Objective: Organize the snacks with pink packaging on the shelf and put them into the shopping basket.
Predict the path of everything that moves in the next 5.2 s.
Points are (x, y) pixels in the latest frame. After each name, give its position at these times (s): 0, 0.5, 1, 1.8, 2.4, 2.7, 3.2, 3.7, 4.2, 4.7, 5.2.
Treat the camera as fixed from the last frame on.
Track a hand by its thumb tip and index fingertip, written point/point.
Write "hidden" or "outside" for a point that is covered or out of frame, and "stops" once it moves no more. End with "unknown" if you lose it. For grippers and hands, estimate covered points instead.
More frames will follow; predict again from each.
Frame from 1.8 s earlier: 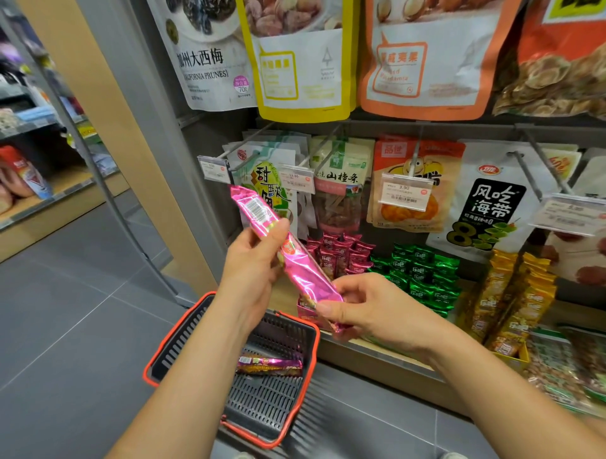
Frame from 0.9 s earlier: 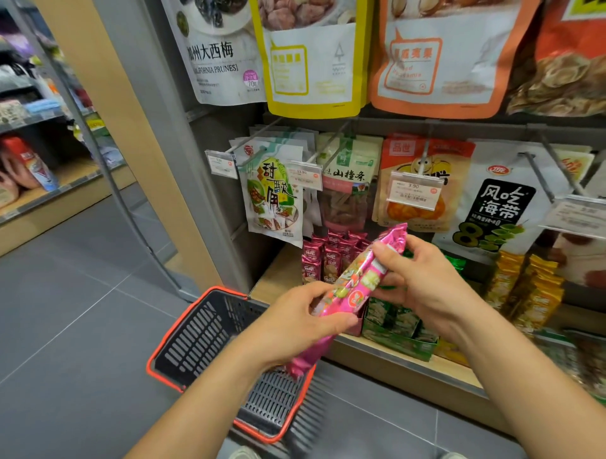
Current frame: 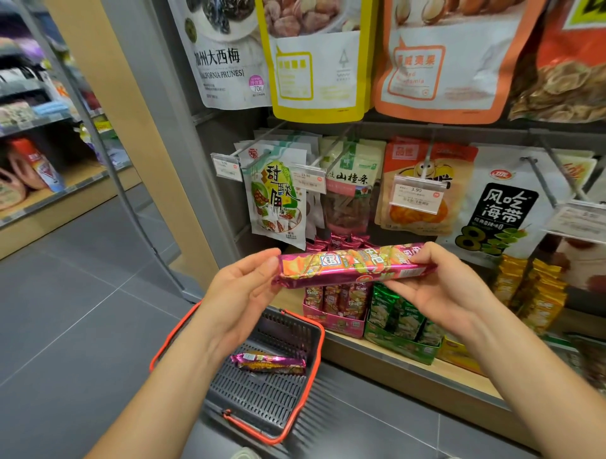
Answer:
pink snack packet: (352, 265) (330, 283) (326, 274) (345, 305) (313, 326) (328, 283) (336, 301) (337, 300) (337, 299) hidden hidden
pink snack packet: hidden hidden hidden hidden hidden hidden hidden hidden (346, 248) (389, 343) (401, 356)
left hand: (276, 264)/(285, 254) (241, 255)/(245, 269) (250, 256)/(267, 267) (343, 321)/(336, 291) (323, 303)/(319, 285) (327, 273)/(328, 252) (323, 299)/(339, 281) (342, 288)/(344, 281) (326, 291)/(332, 273) (372, 257)/(384, 262) (354, 260)/(368, 266)
right hand: (402, 259)/(402, 251) (370, 301)/(367, 281) (385, 271)/(376, 259) (347, 282)/(357, 282) (362, 264)/(356, 257) (363, 303)/(357, 285) (364, 277)/(358, 255) (340, 259)/(343, 255) (371, 239)/(367, 232) (386, 270)/(385, 255) (376, 261)/(345, 275)

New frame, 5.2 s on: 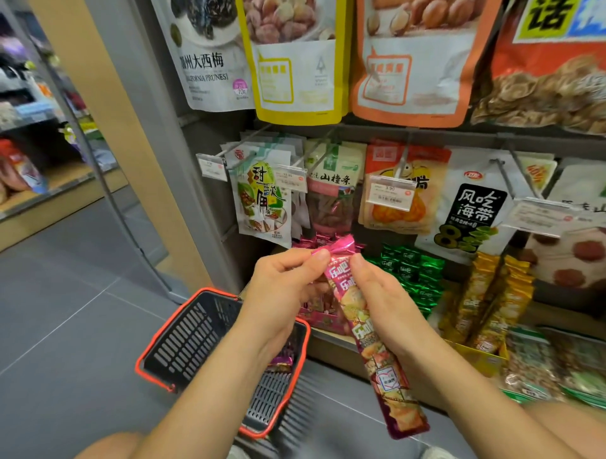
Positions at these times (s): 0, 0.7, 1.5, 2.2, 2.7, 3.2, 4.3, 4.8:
pink snack packet: (371, 341) (388, 351) (339, 324) (295, 281) (303, 282) (339, 312) (353, 268) (345, 267)
left hand: (329, 253)/(343, 259) (343, 270)/(346, 261) (304, 246)/(300, 235) (273, 235)/(278, 235) (306, 258)/(312, 256) (360, 318)/(355, 303) (290, 286)/(287, 250) (275, 265)/(280, 260)
right hand: (349, 253)/(320, 267) (332, 277)/(322, 281) (329, 287)/(315, 305) (326, 291)/(326, 325) (331, 279)/(311, 275) (350, 261)/(336, 267) (423, 244)/(402, 246) (419, 248)/(396, 247)

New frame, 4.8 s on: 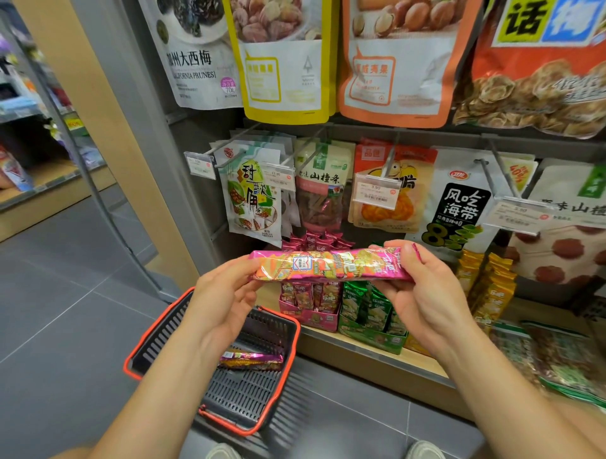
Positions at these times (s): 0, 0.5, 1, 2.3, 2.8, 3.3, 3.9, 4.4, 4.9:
pink snack packet: (331, 265) (323, 267) (342, 278) (312, 240) hidden hidden hidden hidden hidden
pink snack packet: hidden hidden hidden hidden hidden hidden (315, 235) (341, 328) (347, 333)
left hand: (263, 263)/(268, 258) (241, 259)/(245, 267) (279, 303)/(294, 287) (300, 284)/(307, 274) (314, 275)/(318, 248) (324, 277)/(317, 266) (320, 282)/(318, 256) (324, 265)/(328, 276) (325, 260)/(339, 270)
right hand: (403, 246)/(382, 245) (391, 246)/(373, 242) (382, 246)/(386, 224) (318, 231)/(309, 208) (322, 262)/(317, 257) (319, 243)/(320, 240) (328, 224)/(324, 217) (345, 266)/(348, 259) (337, 253)/(304, 278)

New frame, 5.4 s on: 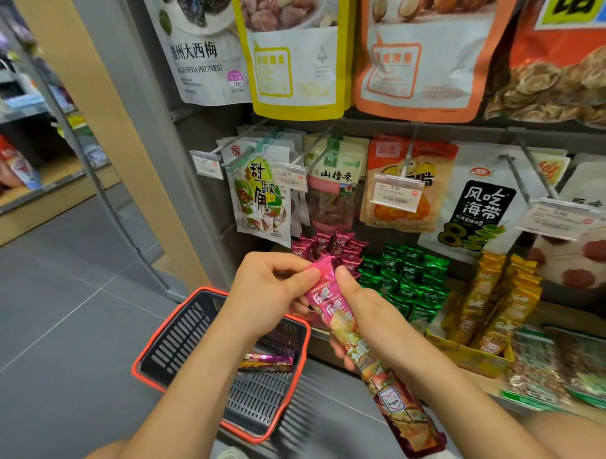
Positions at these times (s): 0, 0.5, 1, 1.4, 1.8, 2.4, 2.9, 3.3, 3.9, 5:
pink snack packet: (367, 360) (368, 354) (328, 334) (293, 298) (305, 287) (323, 328) (387, 279) (344, 274) (317, 290) (296, 285)
left hand: (317, 269)/(325, 278) (312, 261)/(320, 268) (300, 238)/(303, 245) (253, 223)/(270, 233) (303, 245)/(307, 248) (355, 309)/(353, 300) (354, 335)/(350, 327) (291, 303)/(297, 262) (240, 257)/(247, 255) (220, 232)/(229, 252)
right hand: (335, 263)/(321, 333) (328, 282)/(316, 288) (314, 294)/(300, 302) (309, 304)/(299, 314) (320, 290)/(310, 314) (339, 268)/(326, 268) (432, 230)/(416, 245) (415, 241)/(401, 247) (385, 290)/(372, 293) (333, 297)/(330, 288)

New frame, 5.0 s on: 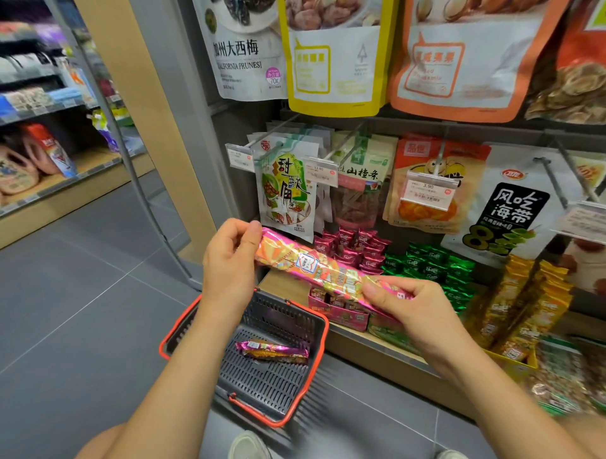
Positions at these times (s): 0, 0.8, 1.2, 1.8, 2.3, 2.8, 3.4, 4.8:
pink snack packet: (327, 274) (325, 269) (332, 261) (378, 253) (357, 219) hidden hidden hidden
left hand: (256, 221)/(264, 240) (261, 228)/(275, 228) (250, 232)/(262, 259) (329, 237)/(341, 242) (344, 280)/(353, 249) (339, 274)/(352, 245) (344, 278)/(355, 245) (404, 338)/(406, 296)
right hand: (363, 288)/(358, 280) (370, 280)/(366, 287) (383, 257)/(381, 240) (408, 285)/(398, 252) (373, 233)/(365, 204) (365, 254)/(355, 248) (360, 233)/(366, 231) (454, 234)/(445, 224)

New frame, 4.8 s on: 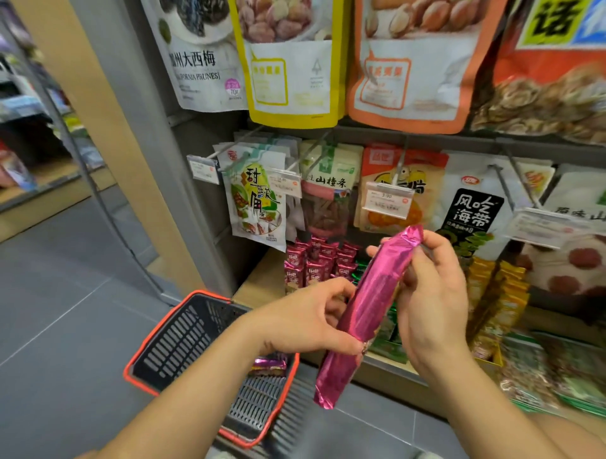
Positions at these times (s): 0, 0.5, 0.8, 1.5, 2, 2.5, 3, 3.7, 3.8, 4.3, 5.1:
pink snack packet: (368, 312) (351, 332) (334, 320) (328, 329) (318, 298) (298, 295) (285, 298) (295, 281) (295, 282) (324, 313) (369, 294)
left hand: (366, 350)/(369, 306) (365, 309)/(358, 289) (344, 291)/(331, 263) (287, 254)/(294, 249) (266, 239)/(278, 267) (243, 231)/(251, 225) (234, 232)/(248, 234) (306, 272)/(302, 263) (309, 275)/(307, 269) (344, 328)/(331, 299) (298, 341)/(297, 336)
right hand: (411, 243)/(401, 234) (344, 270)/(345, 235) (328, 284)/(318, 245) (301, 299)/(301, 300) (292, 315)/(313, 284) (289, 333)/(303, 304) (297, 315)/(287, 307) (319, 289)/(312, 298) (319, 287)/(313, 294) (326, 277)/(337, 259) (411, 250)/(408, 254)

